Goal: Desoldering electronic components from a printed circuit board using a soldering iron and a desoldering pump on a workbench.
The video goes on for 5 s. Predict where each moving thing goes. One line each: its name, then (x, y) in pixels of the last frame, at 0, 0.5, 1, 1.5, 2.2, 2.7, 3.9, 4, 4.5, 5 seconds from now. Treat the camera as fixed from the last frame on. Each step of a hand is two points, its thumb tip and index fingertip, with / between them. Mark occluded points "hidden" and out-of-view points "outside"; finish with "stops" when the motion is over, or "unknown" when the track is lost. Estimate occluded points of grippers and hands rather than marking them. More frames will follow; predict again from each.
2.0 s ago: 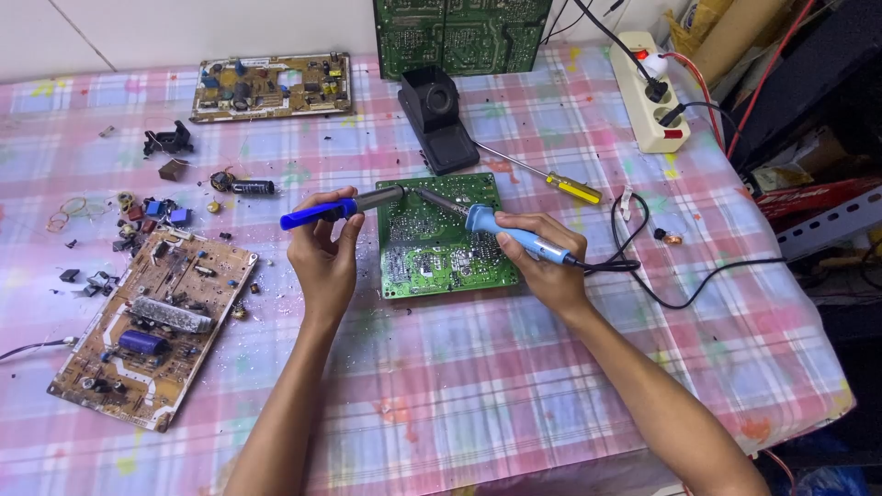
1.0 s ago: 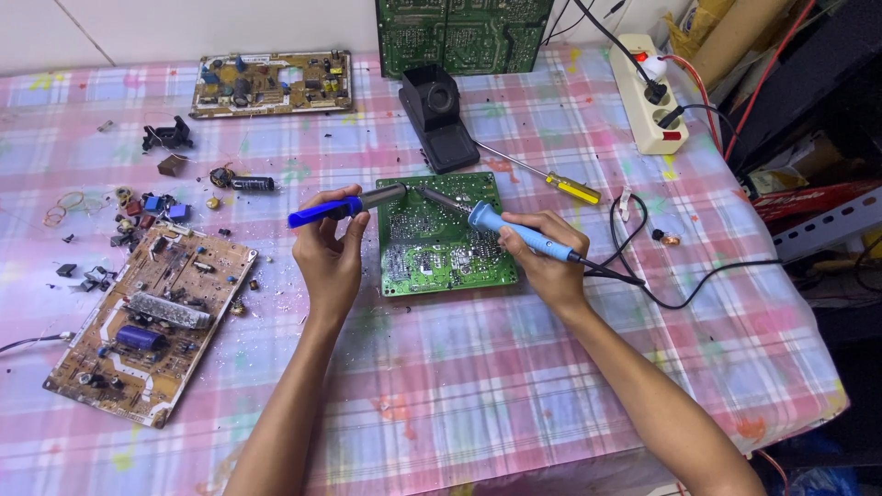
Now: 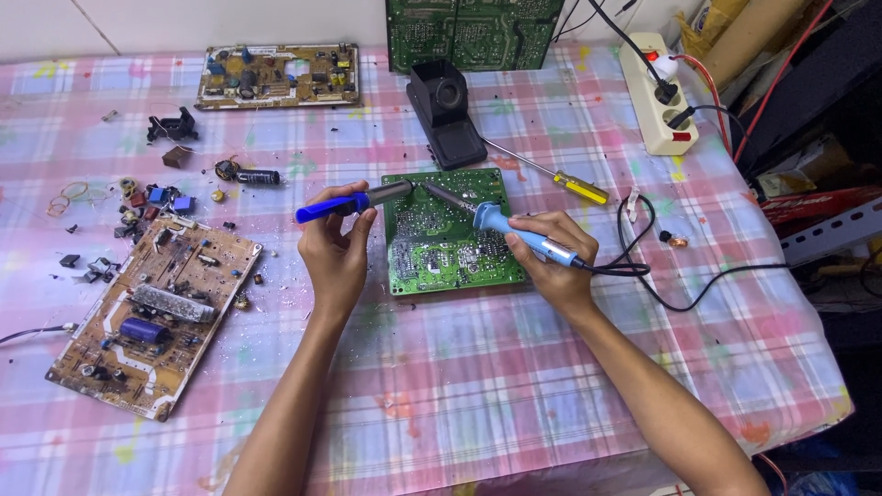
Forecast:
light blue soldering iron: (502, 223) (494, 230) (487, 234) (489, 233) (488, 233) (505, 218) (555, 192) (556, 192) (577, 193) (566, 195)
blue and silver desoldering pump: (357, 201) (355, 202) (355, 201) (357, 202) (356, 201) (361, 205) (419, 114) (409, 119) (342, 186) (321, 205)
small green circuit board: (453, 231) (453, 231) (453, 231) (453, 231) (453, 231) (453, 231) (441, 231) (441, 236) (437, 234) (460, 259)
left hand: (372, 209)/(351, 192) (371, 209)/(349, 192) (371, 207)/(351, 193) (374, 210)/(353, 194) (371, 208)/(351, 192) (377, 210)/(358, 193) (440, 121)/(420, 100) (424, 122)/(406, 102) (353, 192)/(344, 170) (341, 210)/(321, 185)
right hand: (506, 233)/(511, 224) (498, 246)/(496, 239) (497, 253)/(488, 247) (498, 253)/(490, 245) (497, 253)/(490, 248) (510, 226)/(514, 217) (571, 190)/(574, 182) (572, 191)/(575, 183) (596, 184)/(593, 186) (585, 188)/(582, 189)

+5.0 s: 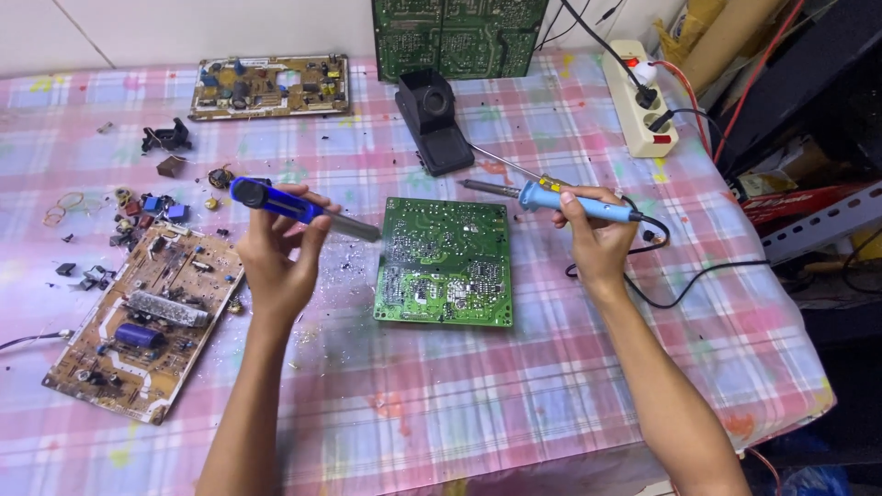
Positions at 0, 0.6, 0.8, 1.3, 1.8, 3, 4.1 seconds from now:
light blue soldering iron: (546, 198) (547, 198) (542, 201) (527, 209) (526, 209) (498, 218) (479, 247)
blue and silver desoldering pump: (307, 212) (402, 253) (263, 214) (256, 247) (231, 244) (352, 225) (348, 193)
small green circuit board: (445, 262) (442, 241) stops
left hand: (327, 216)/(306, 193) (421, 265)/(416, 232) (260, 207)/(258, 181) (219, 230)/(275, 260) (223, 228)/(196, 234) (371, 231)/(341, 214) (363, 200)/(333, 185)
right hand: (562, 191)/(561, 192) (566, 190)/(564, 190) (564, 192)/(560, 191) (547, 200)/(546, 197) (545, 201)/(544, 198) (513, 219)/(515, 216) (488, 263)/(483, 260)

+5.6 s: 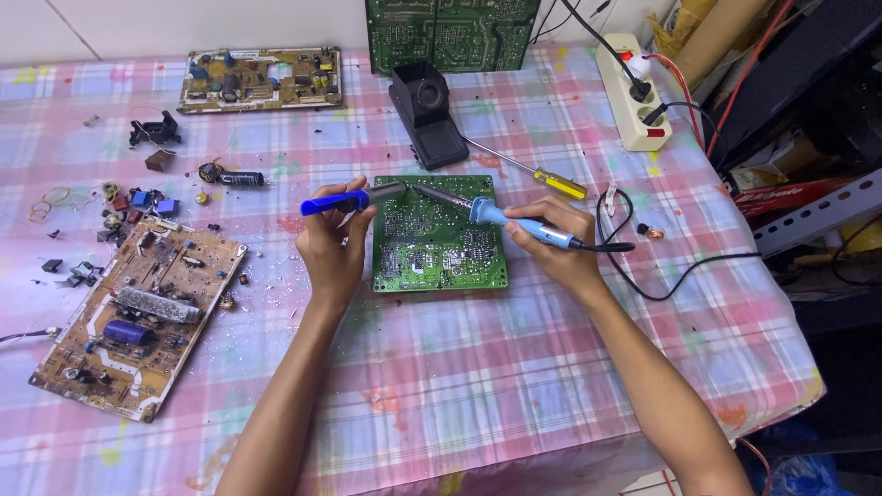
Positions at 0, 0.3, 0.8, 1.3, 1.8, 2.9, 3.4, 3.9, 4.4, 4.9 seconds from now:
light blue soldering iron: (496, 216) (499, 214) (500, 213) (523, 204) (533, 200) (596, 197) (609, 205) (586, 208) (581, 200) (577, 182)
blue and silver desoldering pump: (357, 198) (362, 199) (364, 200) (396, 189) (416, 116) (258, 204) (238, 229) (232, 228) (217, 220) (237, 202)
left hand: (370, 207)/(343, 191) (374, 208)/(348, 193) (376, 210)/(351, 194) (412, 204)/(399, 180) (431, 125)/(413, 111) (282, 194)/(261, 178) (179, 233)/(252, 247) (220, 220)/(149, 201) (206, 207)/(184, 195) (251, 197)/(217, 178)
right hand: (507, 221)/(507, 214) (508, 216)/(510, 211) (508, 213)/(506, 207) (538, 202)/(537, 195) (547, 199)/(548, 191) (620, 183)/(616, 190) (641, 188)/(639, 198) (614, 189)/(615, 202) (610, 189)/(608, 197) (593, 184)/(600, 181)

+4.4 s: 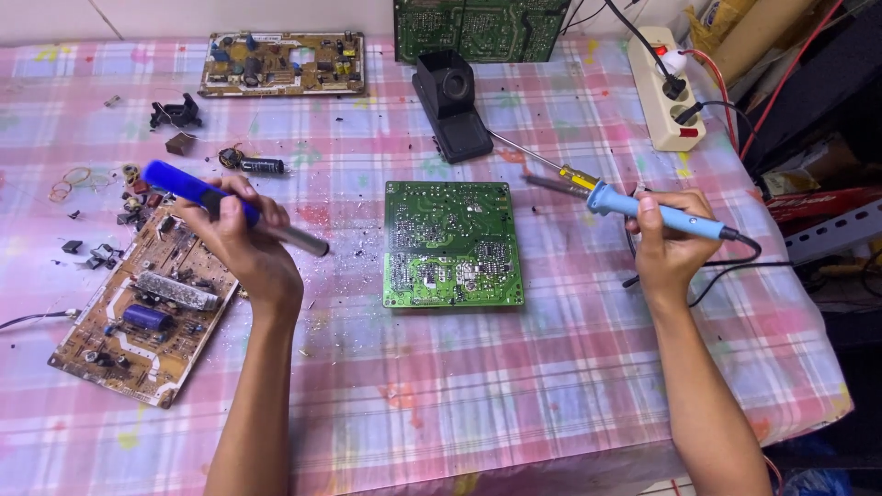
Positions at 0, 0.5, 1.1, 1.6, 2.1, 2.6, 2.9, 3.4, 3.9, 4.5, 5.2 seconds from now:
light blue soldering iron: (617, 204) (614, 184) (561, 185) (501, 122) (492, 130) stops
blue and silver desoldering pump: (240, 211) (263, 194) (286, 198) (284, 202) (288, 202) (305, 206) (304, 205) (316, 208) stops
yellow-handled screwdriver: (560, 168) (560, 168) (560, 168) (560, 168) (560, 168) (555, 211) (549, 200) (511, 240) (497, 240) stops
left hand: (229, 197)/(207, 184) (277, 189)/(243, 168) (286, 193)/(265, 173) (277, 195)/(259, 177) (280, 194)/(265, 178) (292, 192)/(284, 179) (304, 193)/(289, 179) (319, 197)/(302, 181) stops
right hand: (646, 192)/(643, 200) (628, 187)/(635, 184) (570, 191)/(577, 186) (505, 126)/(516, 121) (540, 187)/(540, 162) (556, 232)/(561, 218) (557, 213)/(556, 195) (536, 238)/(559, 222) (526, 231)/(540, 220) (527, 218)/(539, 213) (523, 223)/(541, 218)

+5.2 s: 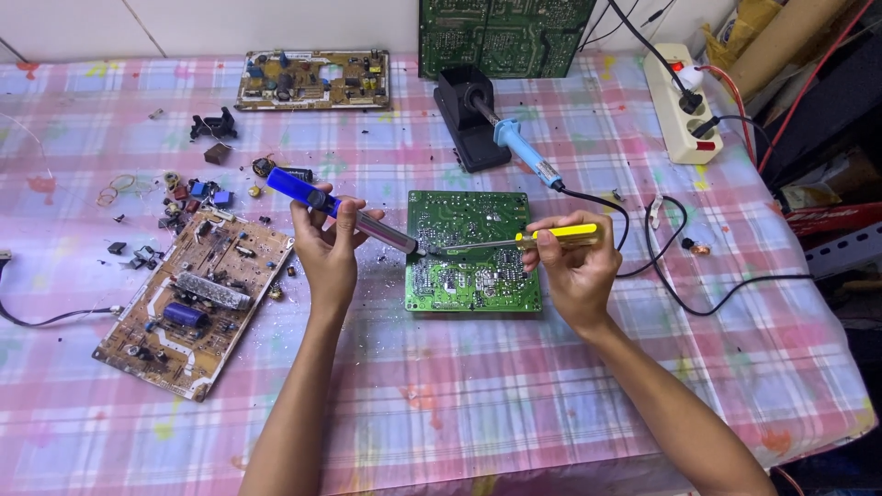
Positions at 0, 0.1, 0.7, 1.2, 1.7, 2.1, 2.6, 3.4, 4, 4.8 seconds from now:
blue and silver desoldering pump: (345, 212) (344, 212) (343, 212) (343, 212) (342, 212) (336, 212) (320, 209) (325, 219) (322, 223) (331, 229)
left hand: (348, 202)/(330, 187) (349, 202)/(330, 188) (349, 202)/(330, 188) (347, 202)/(329, 188) (346, 202)/(328, 188) (340, 200)/(322, 186) (303, 194)/(295, 184) (279, 203)/(301, 193) (284, 204)/(313, 189) (356, 233)/(311, 211)
right hand: (543, 230)/(560, 225) (544, 230)/(562, 223) (543, 229)/(558, 224) (539, 234)/(557, 229) (543, 225)/(561, 222) (544, 223)/(560, 219) (551, 233)/(569, 226) (546, 233)/(563, 225) (536, 237)/(551, 229) (572, 238)/(585, 231)

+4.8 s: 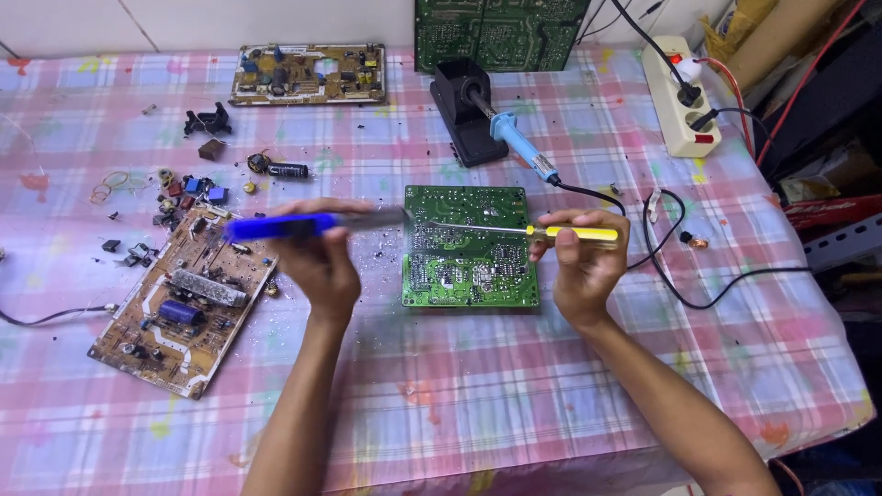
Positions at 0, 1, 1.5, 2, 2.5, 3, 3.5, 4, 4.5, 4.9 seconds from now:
blue and silver desoldering pump: (324, 223) (353, 218) (341, 208) (294, 233) (284, 230) (315, 216) (351, 210) (357, 215) (334, 213) (350, 218)
yellow-handled screwdriver: (528, 231) (525, 230) (524, 231) (523, 231) (528, 229) (529, 229) (662, 172) (591, 191) stops
left hand: (348, 227)/(303, 205) (371, 218)/(364, 217) (357, 205)/(352, 191) (270, 212)/(259, 207) (267, 220)/(244, 230) (338, 199)/(318, 192) (369, 208)/(347, 191) (376, 212)/(358, 193) (351, 210)/(332, 189) (366, 215)/(349, 197)
right hand: (567, 231)/(579, 223) (560, 225)/(573, 220) (559, 224)/(572, 220) (557, 225)/(570, 221) (562, 224)/(575, 220) (558, 230)/(575, 223) (655, 189)/(676, 188) (629, 167)/(627, 161) (518, 212)/(532, 191) (509, 149)/(517, 127)

